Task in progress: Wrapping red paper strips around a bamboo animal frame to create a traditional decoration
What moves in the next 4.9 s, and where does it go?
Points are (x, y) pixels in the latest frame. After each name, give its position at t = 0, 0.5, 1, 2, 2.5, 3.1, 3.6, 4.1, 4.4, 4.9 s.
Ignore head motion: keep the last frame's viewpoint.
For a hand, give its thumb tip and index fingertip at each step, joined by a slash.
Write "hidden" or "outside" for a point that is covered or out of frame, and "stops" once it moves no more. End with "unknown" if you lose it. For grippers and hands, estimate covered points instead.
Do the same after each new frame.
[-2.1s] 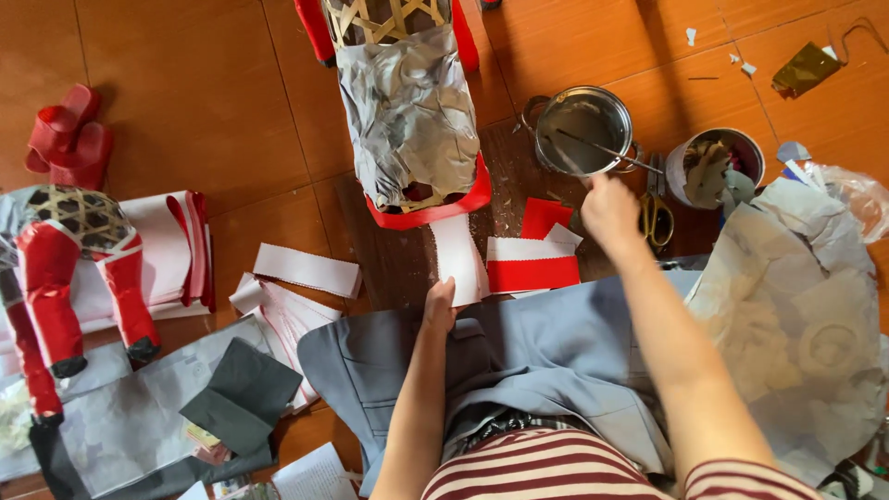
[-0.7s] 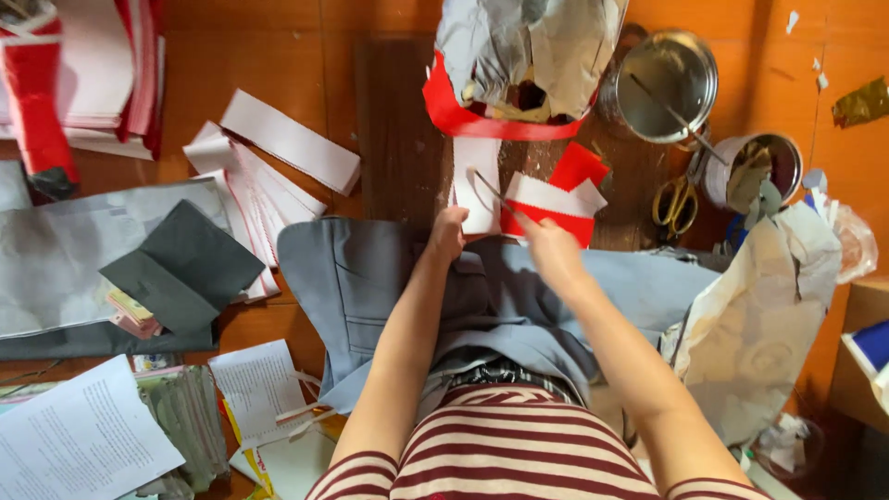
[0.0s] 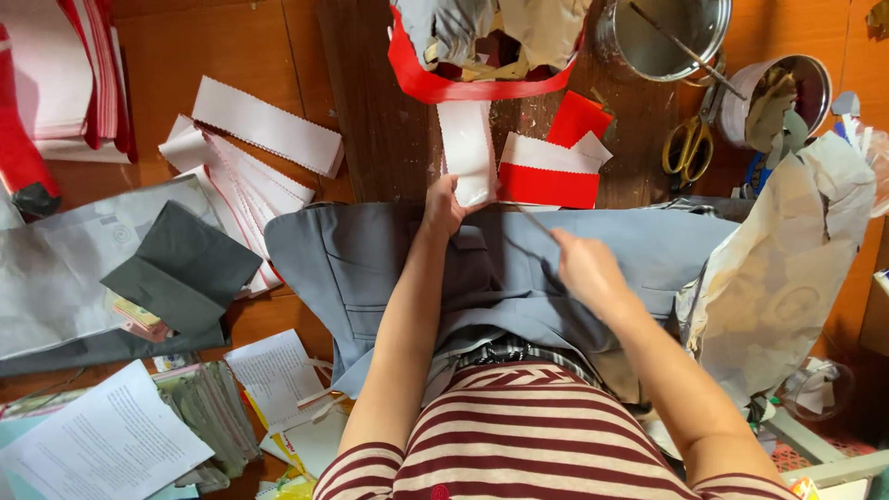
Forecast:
thin glue stick applicator: (536, 224) (491, 136) hidden hidden (709, 68) stops
red paper strip with white back: (468, 153) (463, 155) (471, 153) (494, 152) (479, 145) (476, 84) (478, 95) (471, 89) (484, 85) (482, 84)
left hand: (463, 176)/(457, 169) (461, 182)/(452, 173) (472, 182)/(444, 148) (476, 186)/(456, 145) (411, 162)/(408, 154) (383, 40)/(400, 46) (397, 6)/(401, 1) (398, 3)/outside (368, 48)/outside (406, 45)/outside
right hand: (563, 254)/(548, 233) (505, 162)/(494, 133) (532, 162)/(532, 143) (523, 176)/(527, 181) (573, 161)/(580, 158) (625, 39)/(603, 57) (605, 25)/outside (595, 15)/outside outside outside

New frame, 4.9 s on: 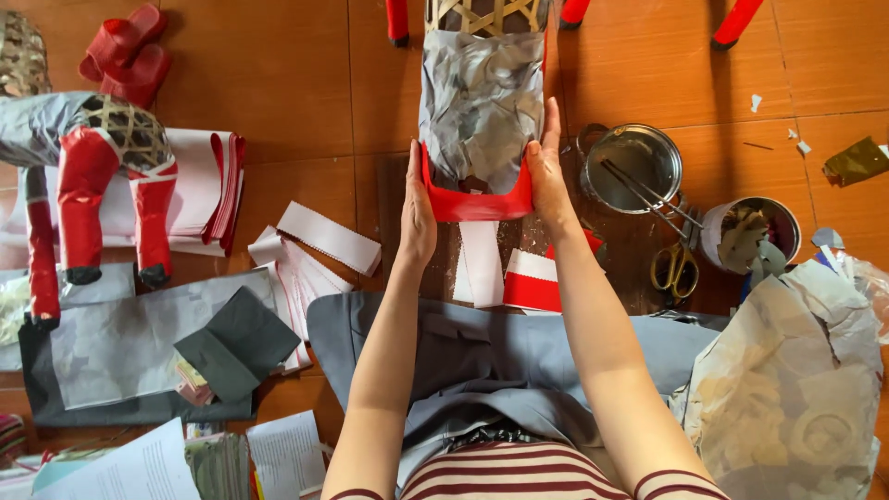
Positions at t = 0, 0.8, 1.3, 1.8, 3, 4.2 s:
thin glue stick applicator: (646, 199) (646, 199) (646, 199) (646, 199) (612, 208) (513, 243)
left hand: (414, 178)/(415, 142) (418, 156)/(429, 135) (420, 158)/(431, 138) (452, 255)/(449, 251) (480, 280)/(482, 271) (488, 286)/(476, 288)
right hand: (530, 136)/(550, 93) (532, 200)/(533, 157) (537, 180)/(533, 152) (609, 205)/(599, 172) (622, 246)/(618, 233) (532, 261)/(516, 242)

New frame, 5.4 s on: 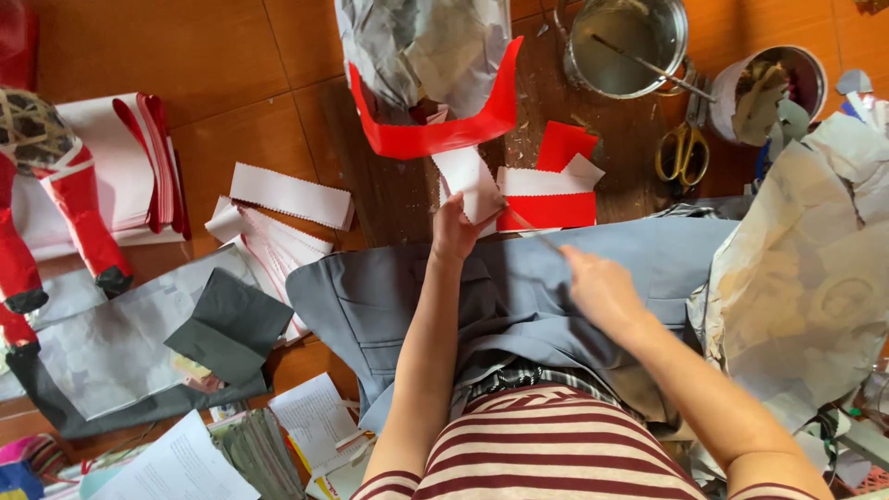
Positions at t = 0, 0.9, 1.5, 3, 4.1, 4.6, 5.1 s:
thin glue stick applicator: (536, 233) (644, 99) (644, 99) (644, 99) (644, 99) (644, 99) (615, 53)
red paper strip with white back: (469, 182) (475, 201) (439, 142) (431, 92) (432, 89) (430, 78) (438, 59)
red paper strip with white back: hidden hidden (462, 204) (462, 204) (462, 204) (462, 204) (462, 172)
left hand: (462, 189)/(472, 182) (468, 208)/(464, 193) (305, 160)/(332, 165) (336, 72)/(344, 84) (375, 124)/(346, 71) (340, 117)/(338, 66) (481, 204)/(450, 199)
right hand: (577, 275)/(559, 255) (505, 195)/(503, 191) (549, 109)/(543, 127) (499, 67)/(489, 23) (493, 111)/(506, 29) (524, 66)/(504, 14) (636, 90)/(631, 79)

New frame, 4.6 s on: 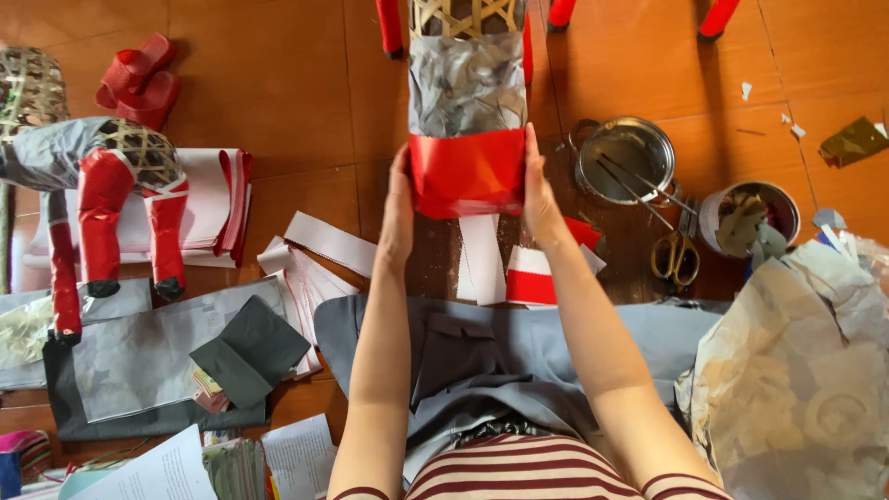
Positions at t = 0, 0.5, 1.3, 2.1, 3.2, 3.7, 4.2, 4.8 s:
thin glue stick applicator: (638, 197) (620, 167) (617, 183) (498, 241) (483, 224) (490, 231) (546, 252) (628, 181)
red paper strip with white back: (482, 260) (483, 245) (497, 243) (485, 255) (484, 258) (485, 259) (486, 255) (482, 246)
left hand: (399, 173)/(403, 142) (496, 278)/(469, 269) (504, 273)/(497, 249) (485, 272)/(487, 271) (483, 281)/(479, 283) (483, 282)/(478, 285) (489, 271)/(488, 272) (473, 253)/(482, 256)
right hand: (540, 157)/(529, 124) (637, 197)/(633, 189) (628, 215)/(619, 212) (527, 270)/(512, 246) (496, 251)/(504, 247) (515, 258)/(501, 236) (574, 274)/(563, 257) (504, 257)/(500, 244)

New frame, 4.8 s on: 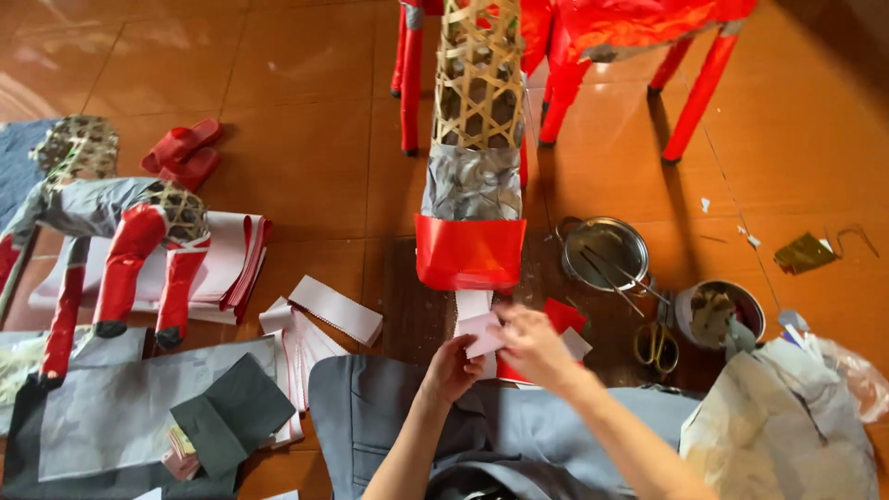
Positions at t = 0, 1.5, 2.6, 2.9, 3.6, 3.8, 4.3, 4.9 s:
thin glue stick applicator: (613, 283) (613, 283) (613, 283) (613, 283) (613, 283) (613, 283) (600, 276) (599, 308)
red paper strip with white back: (479, 331) (469, 217) (470, 217) (468, 216) (468, 215) (469, 223) stops
red paper strip with white back: hidden (474, 332) (474, 332) (474, 332) (474, 332) (474, 332) (485, 320) (487, 346)
left hand: (470, 337)/(478, 340) (398, 196)/(403, 218) (399, 214)/(404, 200) (415, 224)/(422, 203) (414, 226)/(416, 205) (410, 296)/(411, 284) (486, 349)/(475, 347) (491, 394)/(485, 372)
right hand: (500, 342)/(497, 329) (529, 205)/(520, 219) (532, 216)/(533, 198) (509, 226)/(507, 195) (515, 227)/(519, 199) (565, 253)/(575, 231) (599, 307)/(602, 299) (622, 339)/(609, 332)

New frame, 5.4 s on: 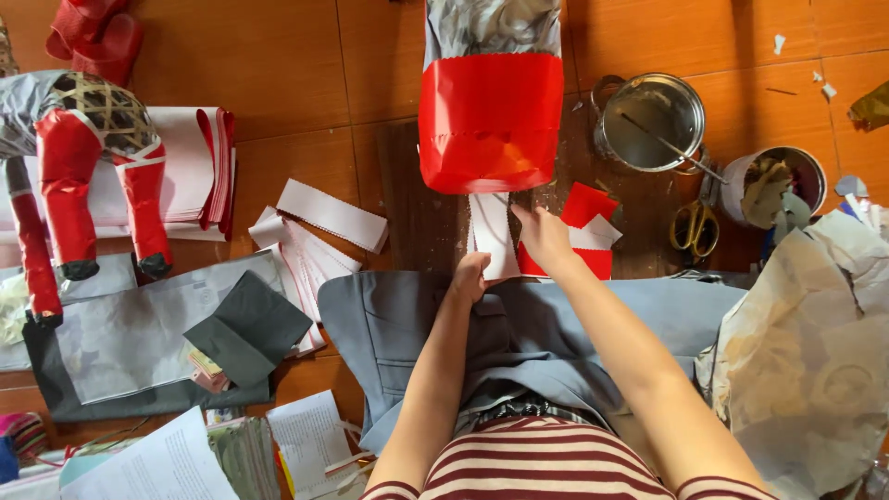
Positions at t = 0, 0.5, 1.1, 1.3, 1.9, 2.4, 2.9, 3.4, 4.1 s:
thin glue stick applicator: (506, 203) (518, 277) (514, 224) (493, 199) (504, 213) (575, 185) (658, 152) (666, 160) hidden
red paper strip with white back: (492, 235) (486, 228) (486, 233) (483, 233) (488, 234) (486, 236) (488, 228) (513, 235) (460, 39)
left hand: (501, 259)/(490, 245) (481, 245)/(486, 245) (485, 249)/(479, 249) (486, 250)/(477, 249) (487, 251)/(477, 255) (486, 253)/(484, 252) (472, 238)/(484, 239) (500, 243)/(475, 202) (353, 19)/(363, 31)
right hand: (519, 221)/(524, 217) (561, 309)/(545, 296) (548, 269)/(533, 242) (507, 222)/(500, 217) (531, 243)/(511, 224) (550, 249)/(535, 232) (664, 188)/(658, 169) (526, 224)/(517, 222) outside/(570, 5)

